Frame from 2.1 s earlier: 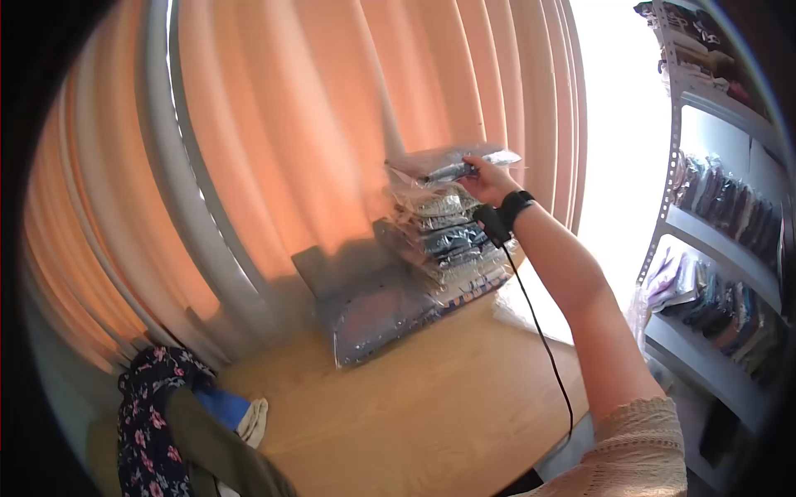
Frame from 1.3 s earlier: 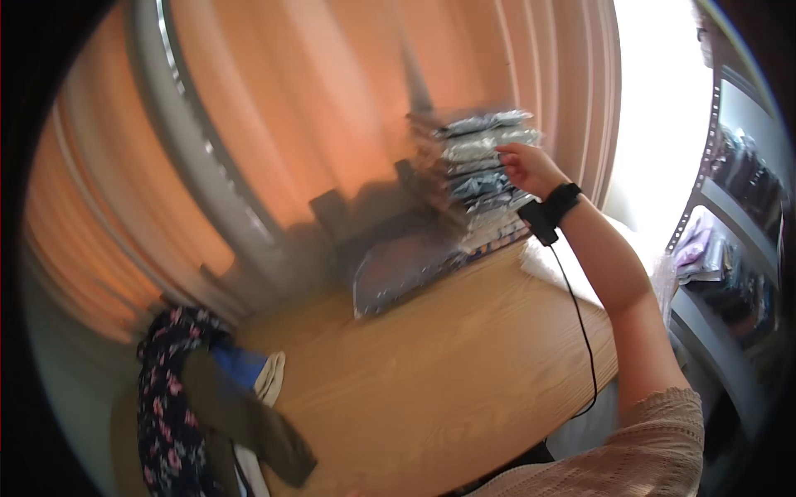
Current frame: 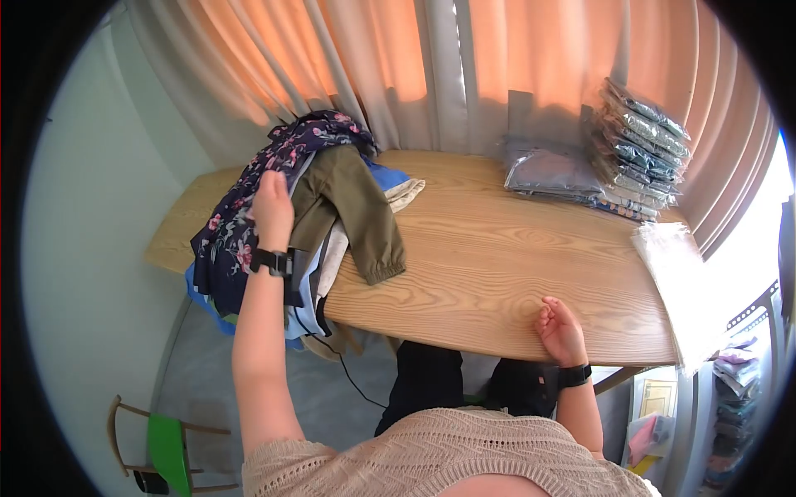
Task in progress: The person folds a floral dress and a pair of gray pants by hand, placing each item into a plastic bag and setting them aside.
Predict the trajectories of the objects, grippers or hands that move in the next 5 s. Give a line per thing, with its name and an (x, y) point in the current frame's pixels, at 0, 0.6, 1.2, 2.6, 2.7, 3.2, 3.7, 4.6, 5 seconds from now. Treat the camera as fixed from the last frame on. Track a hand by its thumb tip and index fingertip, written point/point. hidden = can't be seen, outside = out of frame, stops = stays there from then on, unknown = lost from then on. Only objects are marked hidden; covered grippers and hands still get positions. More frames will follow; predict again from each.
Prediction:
navy floral dress: (255, 205) (333, 238) (344, 242) (234, 436) (243, 424) (239, 416) (243, 415) (275, 412) (271, 425)
left hand: (280, 174)/(280, 182) (377, 279)/(380, 265) (359, 200)/(377, 188) (110, 431)/(105, 423) (116, 402)/(116, 397) (139, 397)/(147, 396) (147, 388)/(157, 387) (210, 355)/(223, 361) (186, 379)/(238, 355)
right hand: (555, 302)/(548, 299) (506, 308)/(508, 292) (460, 246)/(465, 235) (235, 318)/(240, 322) (228, 305)/(232, 309) (240, 297)/(247, 299) (238, 303)/(242, 318) (216, 344)/(220, 362) (236, 395)/(230, 383)

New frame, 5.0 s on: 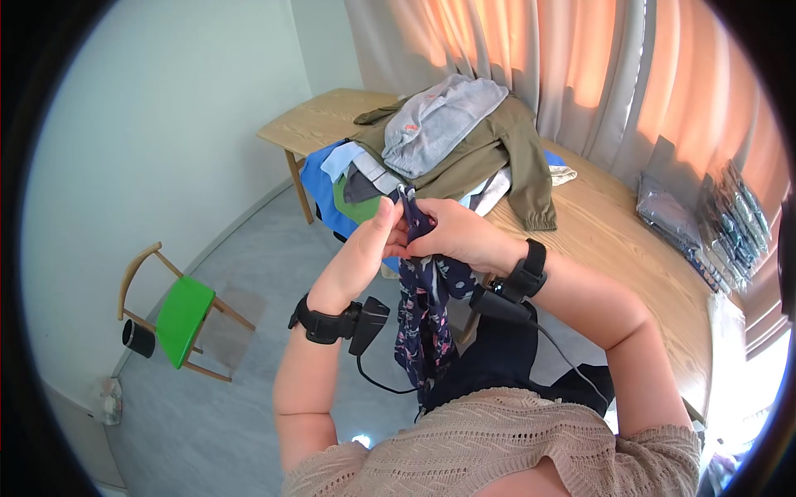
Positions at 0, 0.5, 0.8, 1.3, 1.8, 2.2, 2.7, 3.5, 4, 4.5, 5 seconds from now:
navy floral dress: (425, 292) (429, 288) (443, 287) (415, 232) (369, 188) (355, 207) (402, 236) (637, 289) (605, 281) (596, 309) (594, 309)
left hand: (382, 194)/(426, 211) (413, 243)/(405, 196) (422, 239)/(427, 200) (394, 130)/(393, 127) (342, 30)/(335, 32) (258, 9)/(253, 11) (150, 39)/(153, 45) (436, 40)/(432, 35) (475, 150)/(478, 145) (464, 188)/(466, 189) (458, 157)/(445, 140)
right hand: (407, 246)/(400, 234) (433, 240)/(406, 230) (446, 243)/(416, 224) (484, 260)/(476, 240) (427, 300)/(425, 289) (440, 316)/(443, 309) (524, 302)/(531, 289) (752, 349)/(756, 344) (767, 319)/(771, 310) (737, 278)/(735, 275) (703, 282)/(715, 264)

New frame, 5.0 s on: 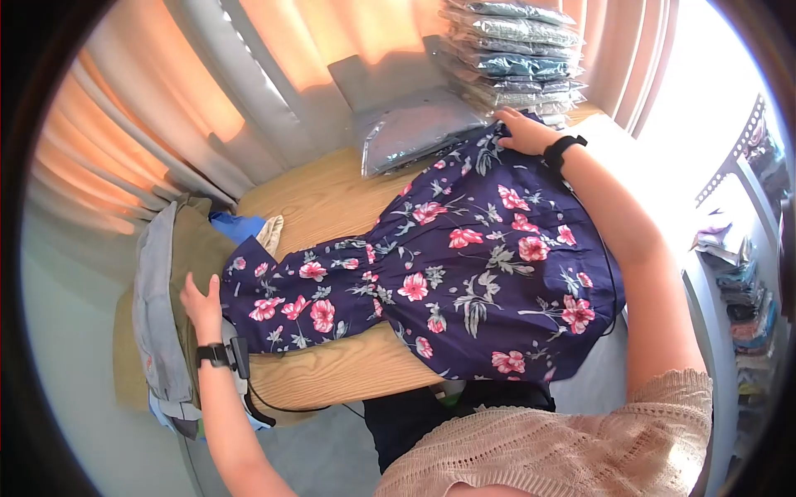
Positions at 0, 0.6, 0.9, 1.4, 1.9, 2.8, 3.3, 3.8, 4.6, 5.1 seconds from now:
navy floral dress: (429, 267) (482, 270) (481, 270) (485, 270) (475, 248) (483, 235) (474, 245) (461, 243) (443, 242) (435, 253)
left hand: (206, 280)/(188, 275) (442, 390)/(476, 352) (446, 378)/(474, 345) (440, 363)/(456, 312) (419, 300)/(420, 297) (409, 280)/(396, 297) (409, 281)/(397, 296) stops
right hand: (501, 139)/(497, 113) (637, 317)/(635, 310) (579, 341)/(579, 311) (647, 320)/(628, 292) (650, 231)/(629, 216) (619, 234)/(620, 205) (570, 190)/(577, 189) (548, 159)/(545, 144) (505, 119)/(503, 117) (516, 140)/(500, 128)

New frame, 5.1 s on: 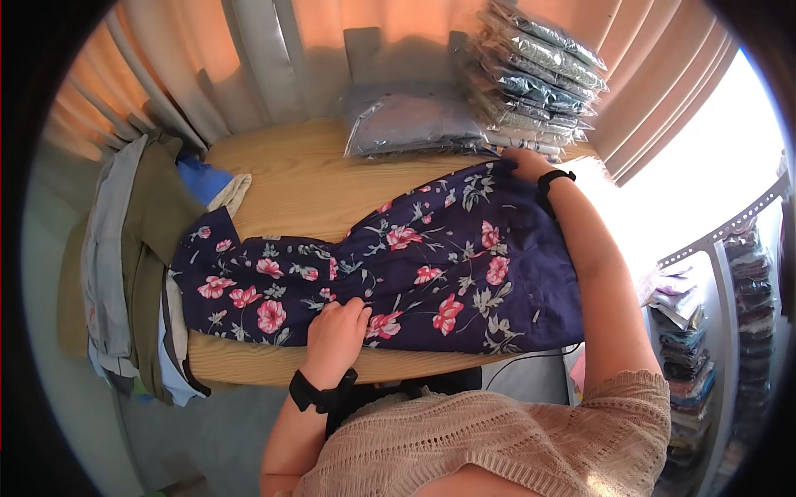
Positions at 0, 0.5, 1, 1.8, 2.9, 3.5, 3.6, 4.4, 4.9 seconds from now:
navy floral dress: (398, 273) (397, 273) (402, 282) (423, 294) (448, 302) (485, 279) (482, 284) (414, 297) (377, 298)
left hand: (368, 312)/(357, 317) (368, 305)/(366, 295) (373, 283)/(377, 251) (374, 258)/(385, 251) (360, 264)/(365, 264) (365, 332)/(370, 282) (389, 342)/(394, 293) (246, 293)/(235, 267) (258, 273)/(257, 254)
right hand: (514, 172)/(503, 154) (516, 171)/(507, 160) (588, 194)/(574, 181) (571, 323)/(563, 307) (558, 346)/(552, 321) (622, 269)/(619, 256) (621, 277)/(614, 266) (518, 315)/(519, 278) (330, 257)/(331, 226)

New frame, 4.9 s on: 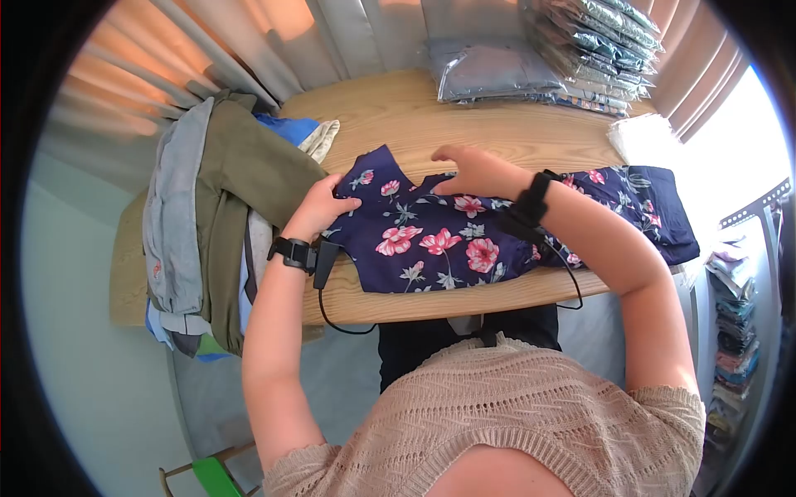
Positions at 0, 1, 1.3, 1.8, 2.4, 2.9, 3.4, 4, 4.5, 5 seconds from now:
navy floral dress: (485, 230) (501, 224) (513, 227) (545, 228) (586, 217) (589, 214) (581, 212) (582, 213) (589, 216) (586, 220)
left hand: (360, 208)/(356, 192) (353, 227)/(333, 221) (355, 235)/(341, 228) (405, 203)/(408, 200) (520, 301)/(529, 282) (521, 268)/(498, 233) (459, 186)/(458, 158) (474, 174)/(470, 157) (496, 259)/(503, 207) (487, 259)/(497, 210)
right hand: (441, 188)/(438, 160) (414, 282)/(390, 250) (408, 312)/(395, 261) (395, 270)/(430, 208) (508, 181)/(482, 180) (542, 205)/(519, 200) (556, 210)/(544, 206) (552, 220)/(544, 219) (544, 222)/(540, 230) (546, 236)/(546, 198)

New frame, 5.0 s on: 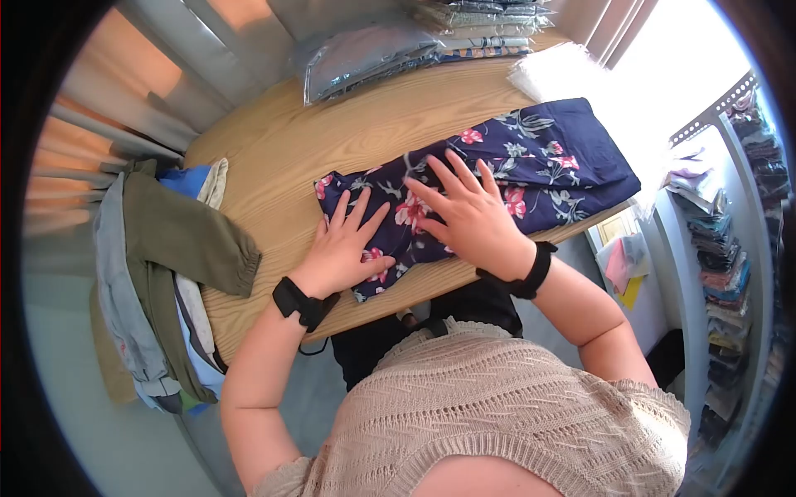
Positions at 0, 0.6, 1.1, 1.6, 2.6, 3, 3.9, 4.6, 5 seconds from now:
navy floral dress: (479, 186) (513, 169) (568, 166) (567, 173) (444, 215) (420, 244) (430, 216) (437, 208) (469, 196)
left hand: (380, 260)/(377, 205) (427, 156)/(427, 140) (543, 200)/(538, 159) (528, 211)/(512, 155) (332, 317)/(328, 295) (407, 315)/(388, 270) (340, 317)/(332, 285) (297, 264)/(291, 244) (357, 200)/(361, 180)
right hand: (429, 220)/(414, 179) (452, 223)/(450, 173) (508, 219)/(504, 191) (492, 221)/(485, 186) (379, 193)/(385, 174) (235, 226)/(240, 232) (370, 207)/(373, 194) (372, 262)/(357, 218) (389, 248)/(389, 194)

